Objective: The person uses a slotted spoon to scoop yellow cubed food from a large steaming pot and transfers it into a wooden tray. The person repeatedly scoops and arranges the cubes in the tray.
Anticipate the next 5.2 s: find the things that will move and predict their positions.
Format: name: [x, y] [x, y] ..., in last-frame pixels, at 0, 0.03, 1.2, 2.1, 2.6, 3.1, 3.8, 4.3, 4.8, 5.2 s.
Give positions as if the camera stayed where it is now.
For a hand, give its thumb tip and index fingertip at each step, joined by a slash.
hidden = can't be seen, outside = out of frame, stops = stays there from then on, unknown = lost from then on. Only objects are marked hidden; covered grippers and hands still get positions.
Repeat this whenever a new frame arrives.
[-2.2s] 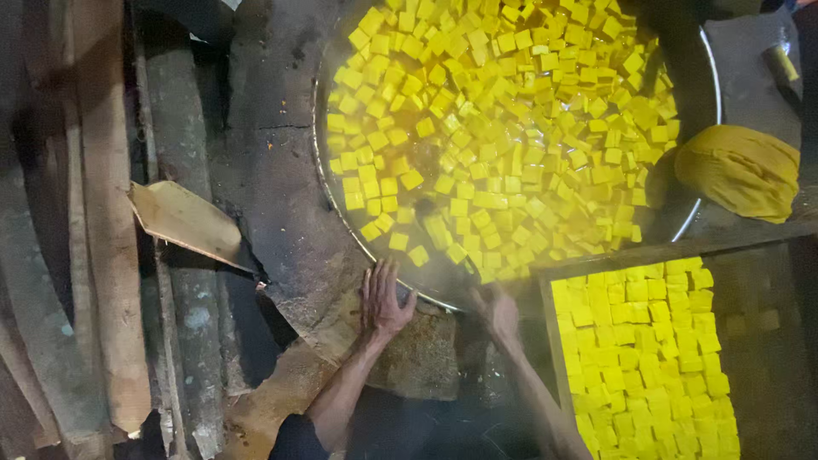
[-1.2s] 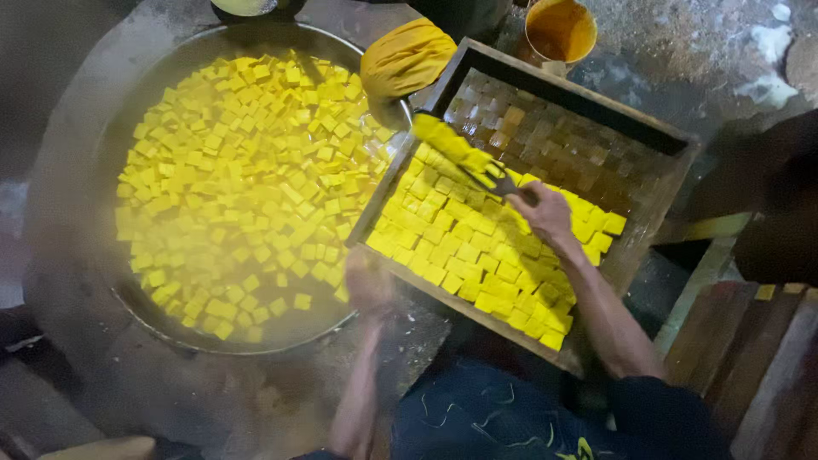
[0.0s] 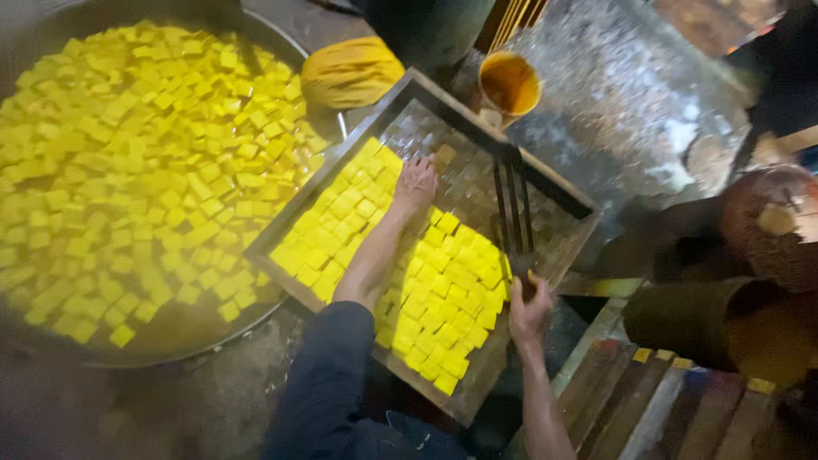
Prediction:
black slotted spoon: [515, 227] [522, 233] [228, 293] [184, 272] [147, 280] [102, 256] [441, 237] [474, 214] [510, 232] [519, 229]
scoop of yellow cubes: hidden hidden hidden hidden [136, 266] [96, 237] [426, 207] [440, 212] [453, 205] [453, 211]
left hand: [429, 186]/[429, 171] [431, 187]/[430, 172] [167, 356]/[127, 349] [170, 355]/[146, 347] [160, 358]/[133, 351] [169, 354]/[144, 347] [163, 338]/[149, 335] [316, 260]/[305, 246] [442, 207]/[450, 188] [444, 219]/[457, 194]
right hand: [518, 282]/[530, 276] [522, 291]/[532, 286] [257, 310]/[277, 302] [208, 284]/[222, 272] [167, 289]/[185, 290] [143, 283]/[160, 282] [470, 274]/[481, 268] [502, 251]/[513, 246] [540, 274]/[555, 271] [546, 269]/[559, 262]

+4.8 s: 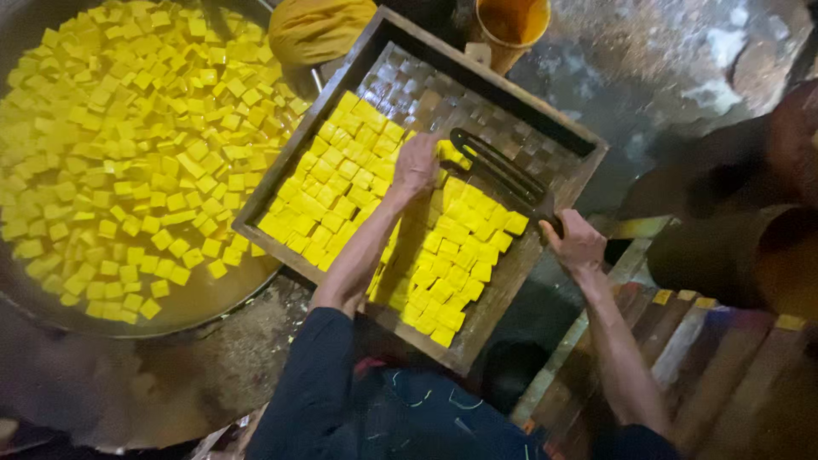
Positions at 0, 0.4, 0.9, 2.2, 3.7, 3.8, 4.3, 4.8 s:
black slotted spoon: [507, 179] [518, 174] [512, 189] [184, 256] [550, 183] [568, 192] [577, 236] [236, 238]
scoop of yellow cubes: hidden hidden hidden [154, 243] [493, 191] [494, 189] hidden hidden
left hand: [433, 157]/[440, 135] [439, 171]/[451, 141] [416, 167]/[421, 141] [166, 308]/[149, 307] [475, 214]/[470, 190] [509, 211]/[513, 188] [491, 209]/[492, 201] [185, 294]/[157, 291]
right hand: [542, 223]/[559, 219] [549, 216]/[563, 208] [546, 228]/[559, 222] [203, 269]/[221, 267] [570, 240]/[584, 239] [573, 255]/[581, 256] [585, 292]/[586, 292] [288, 252]/[302, 248]

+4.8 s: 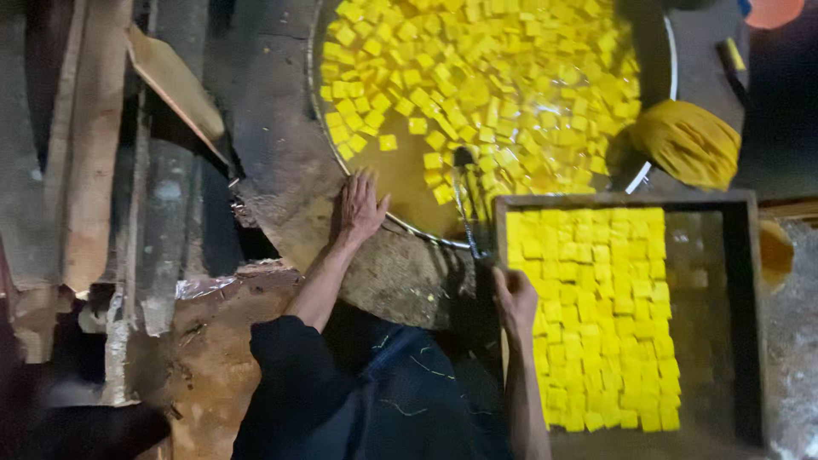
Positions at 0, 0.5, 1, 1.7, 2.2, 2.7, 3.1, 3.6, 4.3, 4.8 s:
black slotted spoon: [474, 215] [399, 147] [418, 156] [435, 73] [670, 285] [689, 296] [688, 290] [706, 299] [493, 189] [419, 154]
scoop of yellow cubes: hidden hidden [413, 136] [431, 39] [683, 249] [664, 254] [664, 254] [664, 254] hidden hidden
left hand: [391, 197]/[379, 172] [376, 192]/[363, 169] [375, 183]/[363, 163] [383, 198]/[371, 176] [532, 293]/[539, 269] [539, 309]/[548, 278] [538, 304]/[546, 275] [541, 306]/[548, 280] [402, 204]/[391, 181] [385, 200]/[371, 178]
right hand: [497, 271]/[502, 276] [406, 166]/[418, 169] [436, 194]/[444, 201] [446, 134]/[450, 137] [656, 339]/[657, 343] [673, 339]/[687, 347] [665, 335]/[674, 341] [677, 337]/[692, 345] [505, 249]/[502, 253] [427, 177]/[438, 181]

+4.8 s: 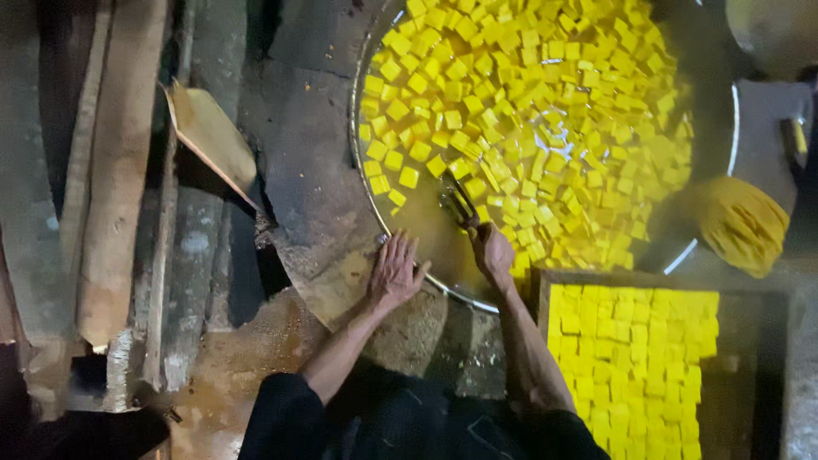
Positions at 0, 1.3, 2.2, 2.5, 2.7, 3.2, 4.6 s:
black slotted spoon: [461, 204] [470, 154] [748, 457] [744, 443] outside outside [480, 247]
scoop of yellow cubes: hidden [456, 130] [758, 414] [731, 391] [731, 391] [713, 398] hidden
left hand: [427, 264]/[412, 236] [429, 261]/[417, 233] [512, 286]/[514, 264] [636, 355]/[653, 338] [695, 381]/[714, 367] [709, 398]/[727, 391] [425, 254]/[411, 228]
right hand: [470, 232]/[479, 234] [481, 189]/[489, 194] outside outside outside outside [490, 282]/[503, 285]

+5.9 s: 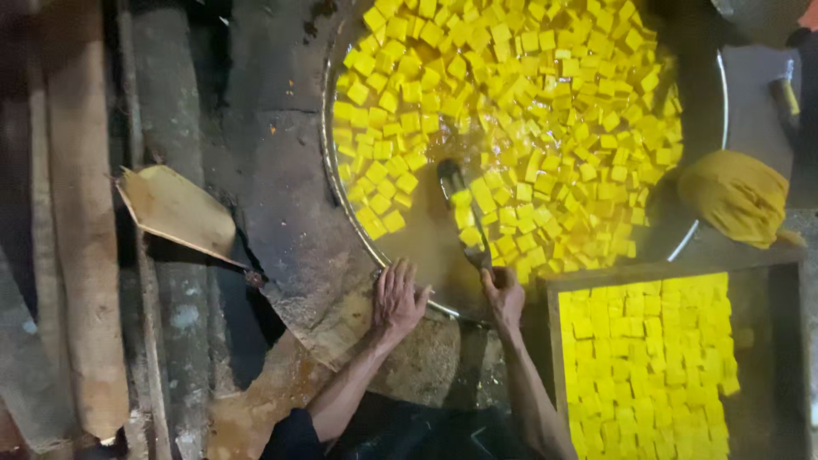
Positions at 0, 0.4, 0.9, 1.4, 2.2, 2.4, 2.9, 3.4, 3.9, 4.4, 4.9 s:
black slotted spoon: [469, 224] [434, 187] [588, 234] outside outside outside outside outside [605, 298] [455, 236] [541, 227]
scoop of yellow cubes: [465, 217] [427, 160] [589, 206] [757, 444] [719, 423] [717, 417] [697, 393] hidden hidden hidden hidden
left hand: [428, 287]/[412, 262] [427, 281]/[413, 256] [409, 270]/[397, 260] [476, 274]/[473, 258] [713, 418]/[735, 420] [708, 406]/[718, 405] [707, 426]/[723, 423] [670, 396]/[693, 391] [441, 273]/[429, 249] [441, 285]/[426, 263] [438, 277]/[427, 261]
right hand: [485, 273]/[492, 272] [446, 220]/[454, 218] [593, 303]/[601, 297] outside outside outside outside outside [590, 366]/[590, 355] [469, 266]/[478, 267] [547, 300]/[546, 291]

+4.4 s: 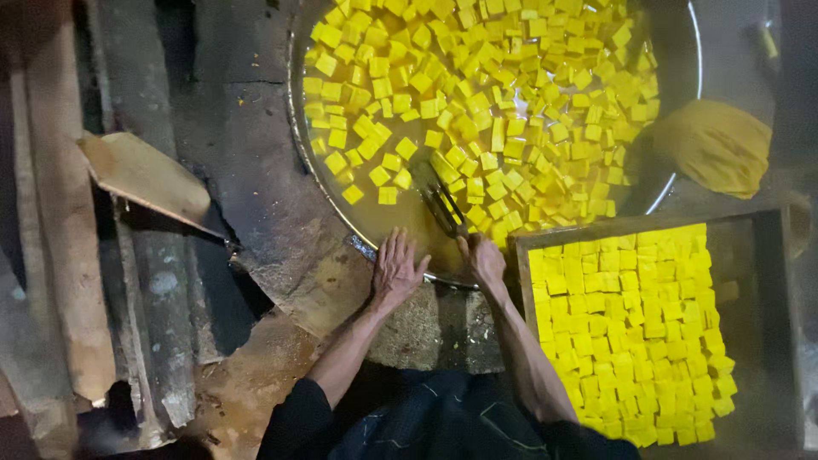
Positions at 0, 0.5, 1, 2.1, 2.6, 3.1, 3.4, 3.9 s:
black slotted spoon: [442, 207] [529, 190] outside [674, 356] [477, 223] [434, 164] [448, 165] [450, 154]
single yellow cube: hidden [536, 128] outside hidden hidden hidden hidden hidden
scoop of yellow cubes: hidden hidden hidden hidden hidden [425, 134] [440, 135] [443, 129]
left hand: [427, 258]/[411, 236] [424, 251]/[413, 235] [643, 345]/[658, 333] [495, 284]/[491, 269] [409, 244]/[392, 222] [412, 241]/[394, 218] stops
right hand: [457, 238]/[468, 239] [538, 267]/[538, 259] outside [651, 420]/[638, 418] [493, 250]/[501, 250] [448, 202]/[453, 208] [468, 218]/[471, 219] [463, 202]/[465, 205]

